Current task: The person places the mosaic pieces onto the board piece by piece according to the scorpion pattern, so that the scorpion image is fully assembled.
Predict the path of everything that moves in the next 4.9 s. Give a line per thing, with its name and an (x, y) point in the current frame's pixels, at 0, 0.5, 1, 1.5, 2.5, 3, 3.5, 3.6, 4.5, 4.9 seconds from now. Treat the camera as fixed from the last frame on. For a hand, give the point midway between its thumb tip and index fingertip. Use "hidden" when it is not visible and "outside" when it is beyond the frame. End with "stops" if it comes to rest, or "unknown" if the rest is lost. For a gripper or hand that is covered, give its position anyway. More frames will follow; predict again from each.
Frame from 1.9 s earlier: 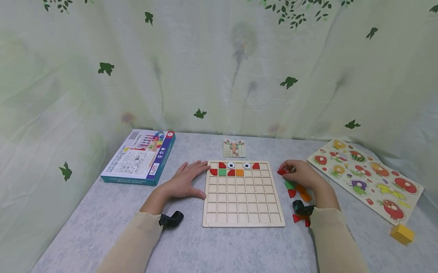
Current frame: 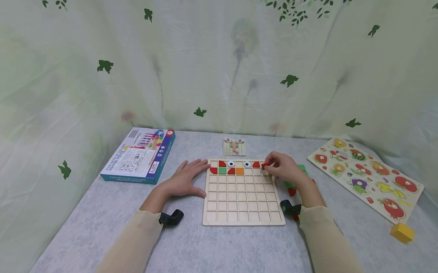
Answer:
red quarter-circle mosaic piece: (264, 165) (256, 165) (251, 167) (247, 170) stops
right hand: (258, 166) (250, 166) (244, 167) (242, 169) (242, 172) (243, 172) (262, 160) (271, 158) (289, 162) (291, 165)

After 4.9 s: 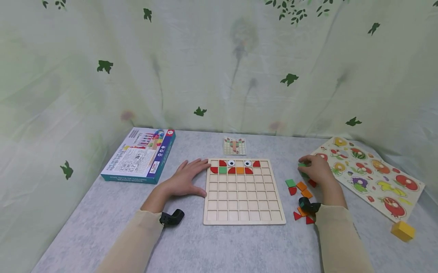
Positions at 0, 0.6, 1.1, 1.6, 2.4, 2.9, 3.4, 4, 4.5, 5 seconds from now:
green square mosaic piece: (302, 166) (296, 167) (284, 166) (272, 164) (260, 170) stops
right hand: (291, 164) (286, 167) (275, 166) (264, 165) (252, 171) (250, 171) (251, 170) (253, 170) (265, 168) (284, 171)

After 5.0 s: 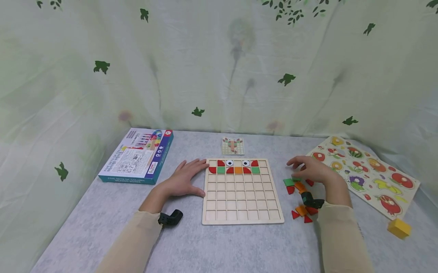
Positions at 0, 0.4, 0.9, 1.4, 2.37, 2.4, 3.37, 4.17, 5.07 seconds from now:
green square mosaic piece: (296, 178) (295, 177) (296, 176) (295, 174) (279, 164) (278, 164) (257, 162) (242, 169) (233, 177)
right hand: (282, 171) (287, 176) (288, 176) (287, 173) (272, 164) (271, 163) (251, 162) (235, 169) (226, 177)

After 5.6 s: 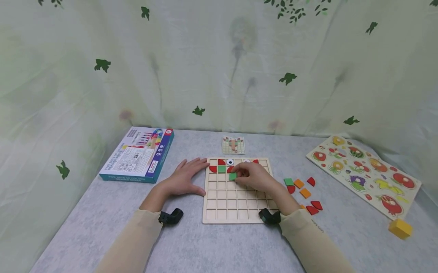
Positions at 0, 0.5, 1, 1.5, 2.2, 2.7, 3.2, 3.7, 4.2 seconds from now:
right hand: (227, 177) (226, 177) (227, 176) (229, 181) (264, 174) (282, 176) (289, 181) stops

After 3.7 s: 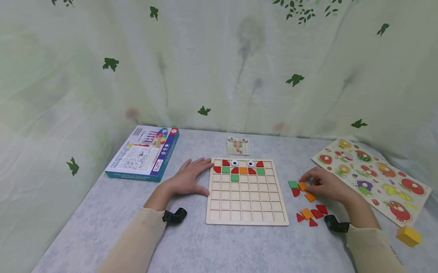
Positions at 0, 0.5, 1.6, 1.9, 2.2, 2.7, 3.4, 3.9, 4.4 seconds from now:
orange square mosaic piece: (302, 186) (304, 183) (298, 175) (288, 175) (278, 176) (264, 174) (251, 175) (246, 177) (244, 179)
right hand: (295, 185) (296, 183) (291, 173) (282, 173) (272, 175) (257, 173) (245, 175) (240, 178) (239, 179)

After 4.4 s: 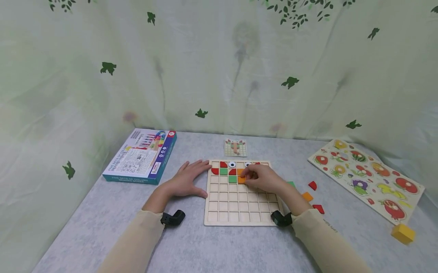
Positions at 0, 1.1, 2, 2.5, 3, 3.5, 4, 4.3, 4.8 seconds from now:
green square mosaic piece: (290, 185) (290, 185) (290, 185) (290, 185) (290, 184) (288, 181) (285, 176) (282, 175) (274, 170)
right hand: (237, 180) (238, 181) (263, 173) (277, 178) (281, 185) (279, 182) (276, 177) (274, 175) (266, 171)

